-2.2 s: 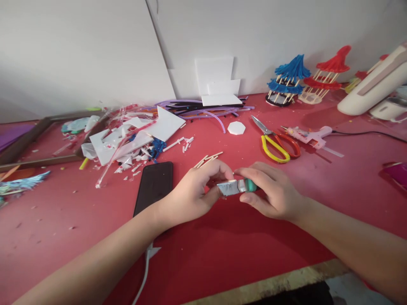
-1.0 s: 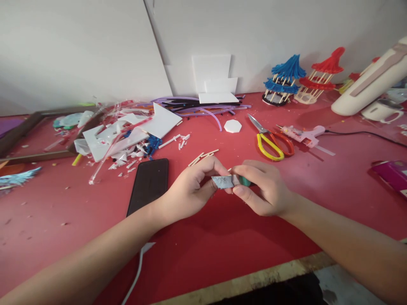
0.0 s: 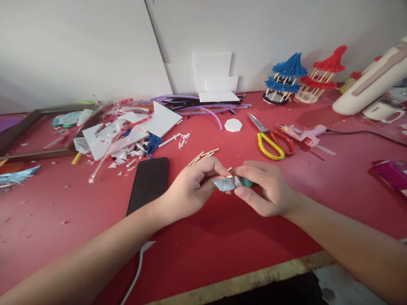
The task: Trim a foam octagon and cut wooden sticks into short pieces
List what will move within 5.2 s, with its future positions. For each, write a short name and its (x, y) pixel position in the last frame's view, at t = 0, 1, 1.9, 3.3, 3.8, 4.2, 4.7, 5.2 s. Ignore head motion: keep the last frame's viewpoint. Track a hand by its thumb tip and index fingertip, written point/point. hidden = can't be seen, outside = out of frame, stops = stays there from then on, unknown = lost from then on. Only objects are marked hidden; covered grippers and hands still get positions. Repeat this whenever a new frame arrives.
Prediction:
green and black utility knife: (246, 182) (245, 185) (246, 187) (250, 190) (271, 156) (261, 194) (270, 190) (264, 195)
short wooden stick: (228, 177) (229, 180) (228, 177) (231, 184) (233, 189) (219, 171) (232, 175) (233, 181)
left hand: (219, 184)/(226, 183) (226, 182)/(226, 187) (223, 176)/(226, 182) (225, 186)/(231, 187) (235, 189)/(234, 198) (219, 159)/(214, 163) (225, 172)/(224, 170) (222, 182)/(234, 190)
right hand: (236, 192)/(234, 183) (236, 194)/(236, 189) (235, 195)/(241, 192) (236, 200)/(245, 198) (261, 158)/(267, 168) (235, 198)/(240, 188) (245, 181)/(241, 177) (238, 193)/(240, 182)

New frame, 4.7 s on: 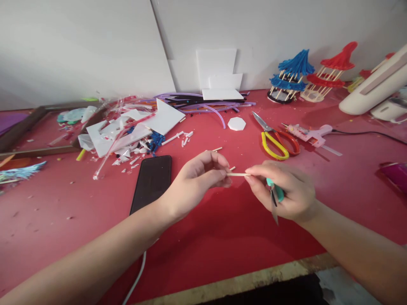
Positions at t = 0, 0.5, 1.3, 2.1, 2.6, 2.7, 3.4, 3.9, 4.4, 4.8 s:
green and black utility knife: (275, 190) (268, 195) (254, 190) (259, 196) (261, 189) (262, 189) (263, 184) (264, 194) (279, 197) (283, 201)
short wooden stick: (236, 175) (237, 180) (239, 182) (241, 188) (236, 183) (236, 183) (238, 184) (240, 184) (240, 187) (243, 192)
left hand: (229, 171)/(228, 169) (225, 181)/(238, 189) (220, 187)/(241, 192) (219, 189)/(236, 199) (211, 186)/(233, 192) (211, 185)/(234, 192) (221, 185)/(238, 197) (222, 188)/(240, 197) (232, 189)/(237, 199) (240, 193)/(243, 211)
right hand: (249, 180)/(246, 177) (242, 192)/(245, 181) (244, 199)/(249, 197) (246, 203)/(261, 205) (245, 195)/(257, 198) (245, 195)/(257, 198) (252, 190)/(253, 192) (249, 201)/(252, 200) (252, 188)/(241, 187) (255, 192)/(246, 196)

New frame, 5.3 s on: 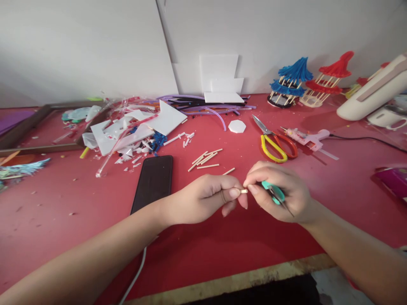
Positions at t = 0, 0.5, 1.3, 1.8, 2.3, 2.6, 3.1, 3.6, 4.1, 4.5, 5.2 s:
green and black utility knife: (275, 193) (264, 157) (281, 170) stops
short wooden stick: (243, 191) (215, 155) (219, 169) (221, 171) (231, 183) (230, 181) (231, 181) (232, 183) (234, 186) (231, 198) (223, 205)
short wooden stick: (228, 172) (228, 172) (221, 189) (230, 182) (233, 185) (233, 184) (233, 181) (234, 183) (235, 185) (240, 180) (226, 177)
left hand: (241, 192)/(245, 210) (221, 158)/(220, 163) (223, 160)/(220, 154) (226, 164)/(220, 157) (240, 177)/(230, 162) (239, 174)/(227, 159) (240, 175)/(226, 160) (241, 177)/(227, 162) (243, 175)/(230, 157) (236, 193)/(232, 177) (232, 169)/(231, 173)
right hand: (252, 188)/(247, 191) (256, 161)/(261, 145) (222, 198)/(220, 190) (227, 204)/(234, 175) (231, 217)/(240, 172) (234, 210)/(234, 160) (235, 202)/(237, 159) (236, 204)/(240, 161) (237, 206)/(238, 165) (242, 202)/(253, 159) (234, 192)/(236, 155)

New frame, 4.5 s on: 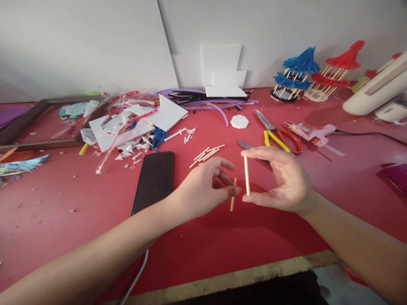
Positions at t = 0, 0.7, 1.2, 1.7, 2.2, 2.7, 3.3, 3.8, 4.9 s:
green and black utility knife: (266, 158) (266, 158) (262, 151) (257, 178) (257, 186) (259, 185) stops
short wooden stick: (233, 195) (227, 201) stops
short wooden stick: (247, 176) (231, 174) (219, 152) (228, 169) (242, 176) (242, 175) (245, 177) stops
left hand: (239, 189)/(235, 173) (235, 165)/(234, 169) (219, 153)/(224, 160) (227, 177)/(239, 183) (223, 180)/(241, 188) (227, 180)/(241, 189) (226, 180)/(244, 190) (230, 180)/(243, 190) (222, 180)/(243, 191)
right hand: (245, 199)/(258, 154) (237, 188)/(239, 151) (258, 159)/(256, 146) (247, 186)/(245, 178) (247, 192)/(250, 191) (247, 192)/(249, 189) (246, 191)/(252, 191) (247, 194)/(254, 191) (245, 196)/(256, 194)

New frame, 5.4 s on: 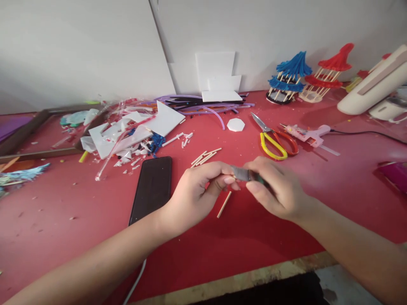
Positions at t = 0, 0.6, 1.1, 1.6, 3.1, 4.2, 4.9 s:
green and black utility knife: (258, 179) (256, 191) (256, 190) (256, 189) (257, 187) (257, 193) (275, 190)
short wooden stick: (233, 176) (240, 181) (240, 180) (239, 180) (236, 176) (243, 184) (248, 193)
left hand: (232, 178)/(239, 184) (229, 183)/(240, 189) (228, 184)/(241, 189) (224, 185)/(239, 188) (227, 176)/(236, 184) (229, 187)/(239, 198) (247, 193)/(248, 209)
right hand: (246, 186)/(247, 181) (242, 201)/(253, 197) (242, 199)/(254, 199) (241, 199)/(252, 197) (245, 194)/(252, 194) (244, 203)/(257, 205) (251, 189)/(258, 194)

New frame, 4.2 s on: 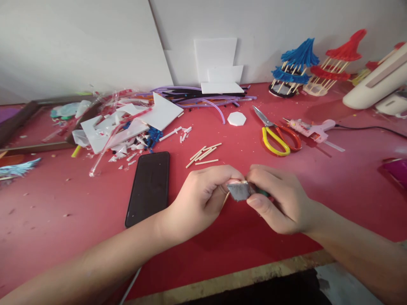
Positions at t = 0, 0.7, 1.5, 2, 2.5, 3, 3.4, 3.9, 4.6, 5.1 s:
green and black utility knife: (259, 191) (278, 187) (280, 218) (260, 187) (261, 185) (260, 185) (260, 185) (261, 188) (277, 142) (258, 185)
short wooden stick: (244, 181) (250, 191) (239, 174) (237, 169) (242, 177) (241, 177) (242, 177) (243, 179) (255, 210) (239, 174)
left hand: (229, 184)/(240, 196) (249, 191)/(249, 208) (247, 176)/(238, 182) (237, 179)/(242, 171) (226, 181)/(244, 181) (225, 182)/(246, 182) (223, 184)/(244, 181) (224, 182)/(245, 184) (224, 186)/(252, 202) (219, 180)/(239, 180)
right hand: (245, 201)/(259, 203) (253, 186)/(260, 191) (248, 195)/(249, 202) (251, 201)/(245, 187) (249, 194)/(255, 193) (250, 194)/(255, 193) (248, 194)/(255, 192) (247, 196)/(260, 198) (264, 157)/(275, 172) (245, 189)/(256, 195)

